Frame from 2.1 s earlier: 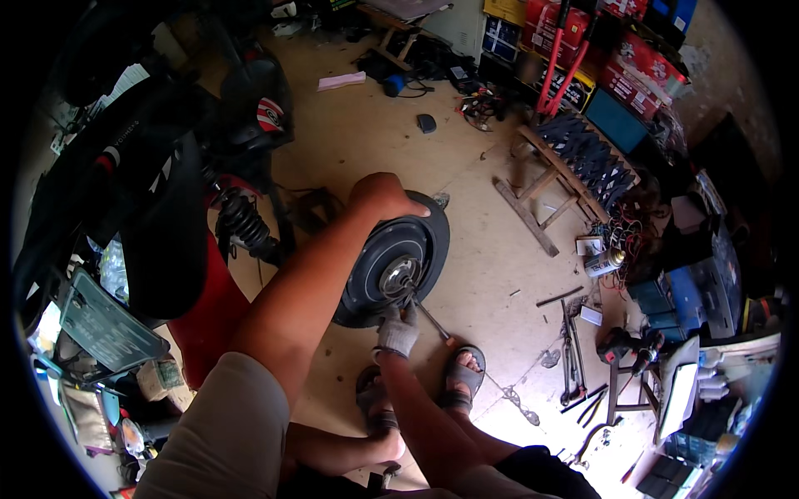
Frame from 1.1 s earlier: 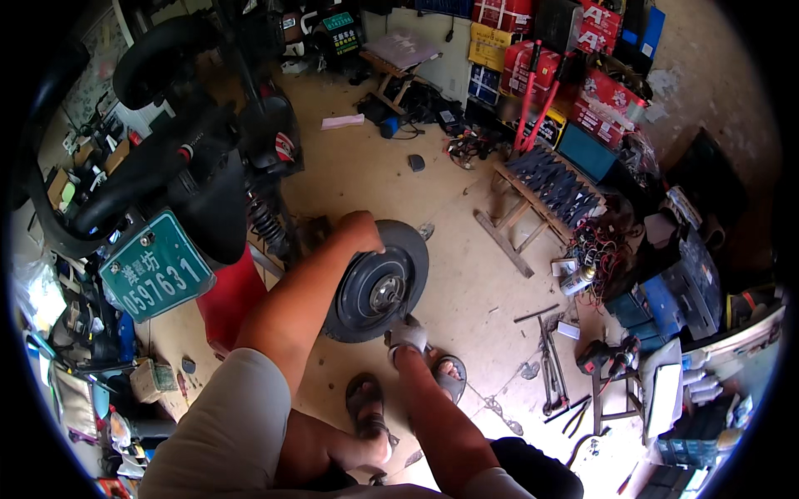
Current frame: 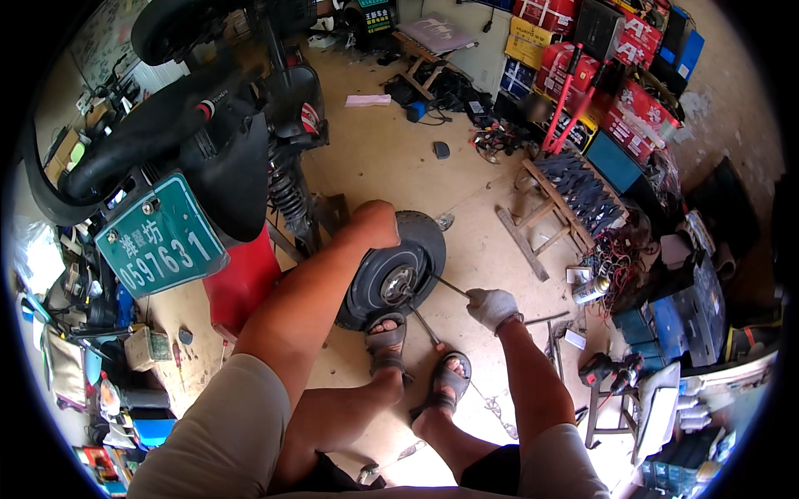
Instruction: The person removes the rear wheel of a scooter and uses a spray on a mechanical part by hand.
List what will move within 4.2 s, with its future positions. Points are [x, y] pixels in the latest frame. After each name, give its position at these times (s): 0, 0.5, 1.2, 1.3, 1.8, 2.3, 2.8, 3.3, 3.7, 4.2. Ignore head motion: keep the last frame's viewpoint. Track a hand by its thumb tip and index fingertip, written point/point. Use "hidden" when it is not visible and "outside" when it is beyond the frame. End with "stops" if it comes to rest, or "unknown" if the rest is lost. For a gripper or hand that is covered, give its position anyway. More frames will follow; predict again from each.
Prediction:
tire lever with yellow-orange handle: [457, 289] [463, 269] [445, 276] [438, 290] [410, 293] [392, 285] [391, 277] [419, 288] [447, 268] [462, 249]
left hand: [394, 242]/[387, 233] [387, 248]/[376, 236] [393, 247]/[379, 230] [395, 248]/[381, 230] [396, 247]/[380, 225] [396, 248]/[379, 227] [395, 246]/[379, 228] [395, 248]/[379, 229] [399, 254]/[378, 237] [415, 247]/[387, 233]
right hand: [469, 306]/[468, 298] [488, 257]/[489, 261] [452, 300]/[467, 297] [440, 315]/[445, 314] [384, 318]/[399, 304] [362, 309]/[385, 299] [368, 295]/[391, 286] [413, 310]/[427, 297] [458, 290]/[455, 270] [490, 259]/[483, 244]

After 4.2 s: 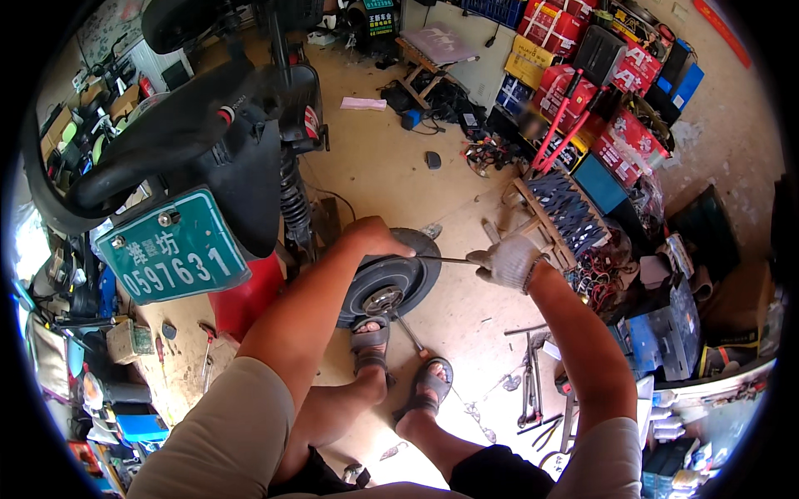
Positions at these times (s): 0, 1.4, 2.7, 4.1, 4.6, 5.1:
black scooter wheel with tire: [386, 279] [393, 276] [383, 275] [391, 327] [384, 336] [392, 335]
tire lever with yellow-orange handle: [454, 261] [385, 310] [431, 337] [534, 358] [543, 378] [552, 397]
left hand: [409, 256]/[382, 240] [417, 249]/[389, 233] [402, 252]/[374, 237] [444, 338]/[422, 308] [438, 349]/[415, 319] [401, 333]/[382, 319]
right hand: [481, 272]/[474, 257] [385, 311]/[386, 306] [435, 350]/[439, 345] [536, 412]/[541, 394] [484, 363]/[484, 371] [426, 305]/[433, 317]

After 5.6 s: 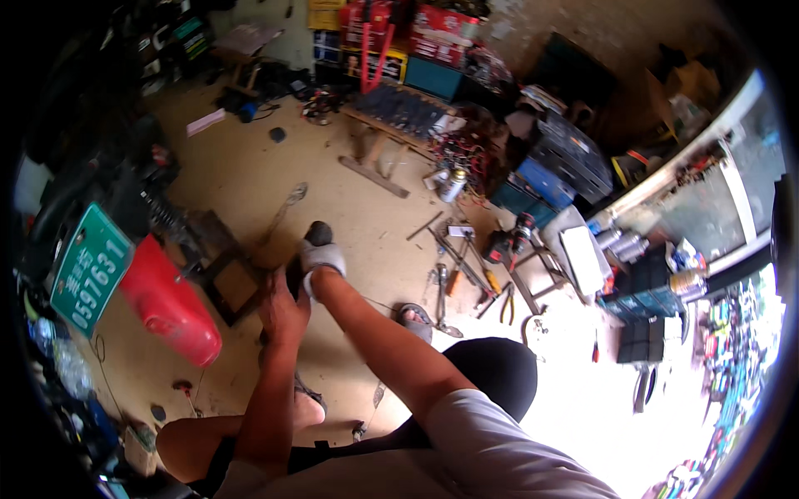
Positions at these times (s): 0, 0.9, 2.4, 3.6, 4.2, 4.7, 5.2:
black scooter wheel with tire: [303, 268] [270, 267] [281, 258] stops
left hand: [303, 290]/[280, 270] [255, 254]/[234, 248] [256, 244]/[237, 244] [279, 234]/[257, 241] [280, 236]/[259, 244] [277, 237]/[253, 242] [275, 239]/[251, 243]
right hand: [300, 242]/[311, 253] [313, 275]/[316, 267] [542, 339]/[545, 344] [321, 287]/[321, 286] [319, 283]/[321, 278] [313, 285]/[314, 281] [315, 278]/[311, 291]

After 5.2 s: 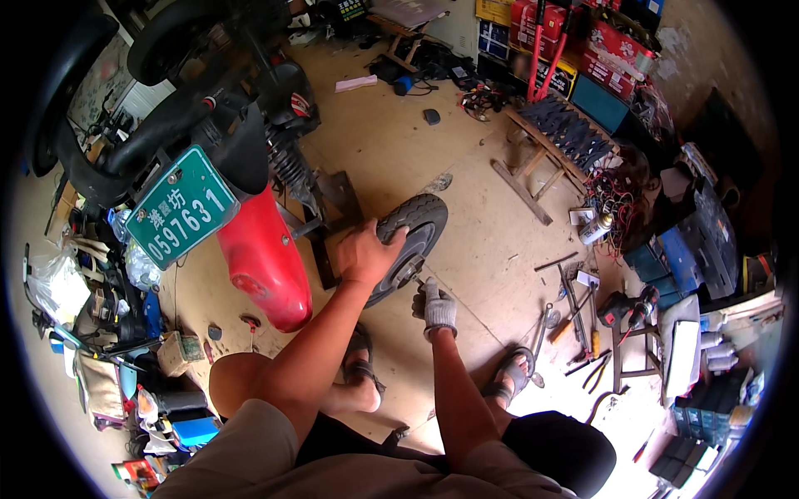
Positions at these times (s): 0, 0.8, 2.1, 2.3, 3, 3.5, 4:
black scooter wheel with tire: [399, 249] [402, 248] [399, 248] [397, 248] [396, 249] [411, 263] [426, 271]
left hand: [403, 231]/[376, 225] [405, 228]/[379, 226] [401, 232]/[375, 228] [400, 232]/[373, 229] [402, 236]/[377, 230] [378, 262]/[369, 263] [376, 291]/[387, 290]
right hand: [429, 279]/[420, 290] [430, 282]/[414, 299] [451, 275]/[431, 283] [461, 271]/[446, 279] [447, 238]/[446, 242] [434, 217]/[463, 224] [466, 225]/[471, 226]

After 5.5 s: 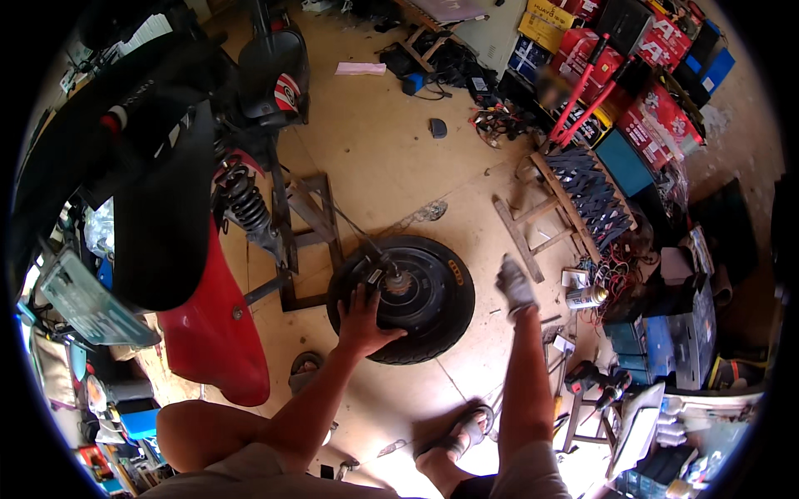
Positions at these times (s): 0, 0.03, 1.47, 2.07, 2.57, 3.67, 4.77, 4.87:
black scooter wheel with tire: [401, 299] [402, 298] [383, 310] [383, 310] [385, 309] [409, 324] [354, 355] [351, 363]
left hand: [404, 334]/[375, 289] [403, 335]/[374, 290] [388, 330]/[379, 287] [390, 330]/[378, 287] [391, 328]/[380, 287] [361, 348]/[386, 349] [305, 335]/[301, 315] [310, 341]/[302, 320]
right hand: [509, 258]/[500, 260] [516, 248]/[507, 252] [439, 279]/[436, 290] [463, 276]/[458, 284] [450, 286]/[439, 301] [430, 256]/[465, 250] [352, 324]/[361, 298] [344, 332]/[348, 306]

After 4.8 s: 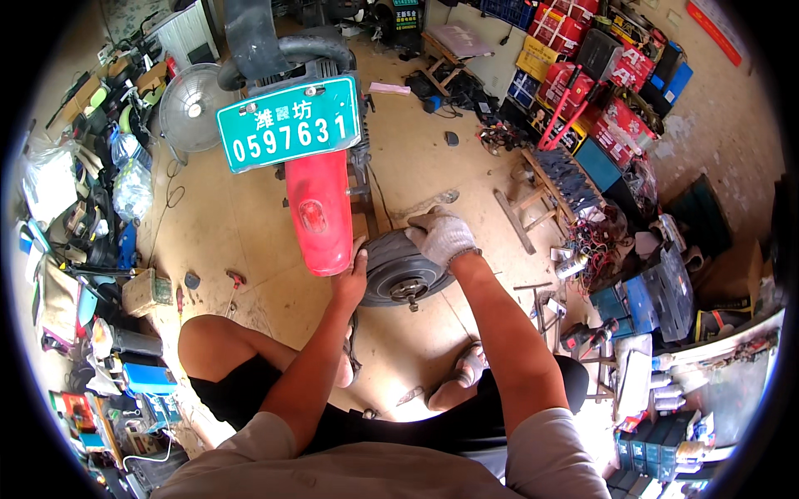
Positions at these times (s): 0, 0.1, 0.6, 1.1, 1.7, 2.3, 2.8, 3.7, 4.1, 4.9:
black scooter wheel with tire: [402, 267] [401, 270] [386, 273] [381, 268] [376, 276] stops
left hand: [364, 252]/[362, 238] [370, 253]/[365, 238] [361, 250]/[353, 240] [340, 255]/[335, 244] [339, 286]/[342, 288] [316, 284]/[324, 289] [326, 287]/[331, 290] [326, 287]/[332, 292] stops
right hand: [409, 231]/[413, 220] [404, 235]/[405, 223] [408, 237]/[412, 239] [381, 242]/[388, 228] [361, 234]/[371, 225] [356, 235]/[376, 221] [358, 233]/[379, 218] stops

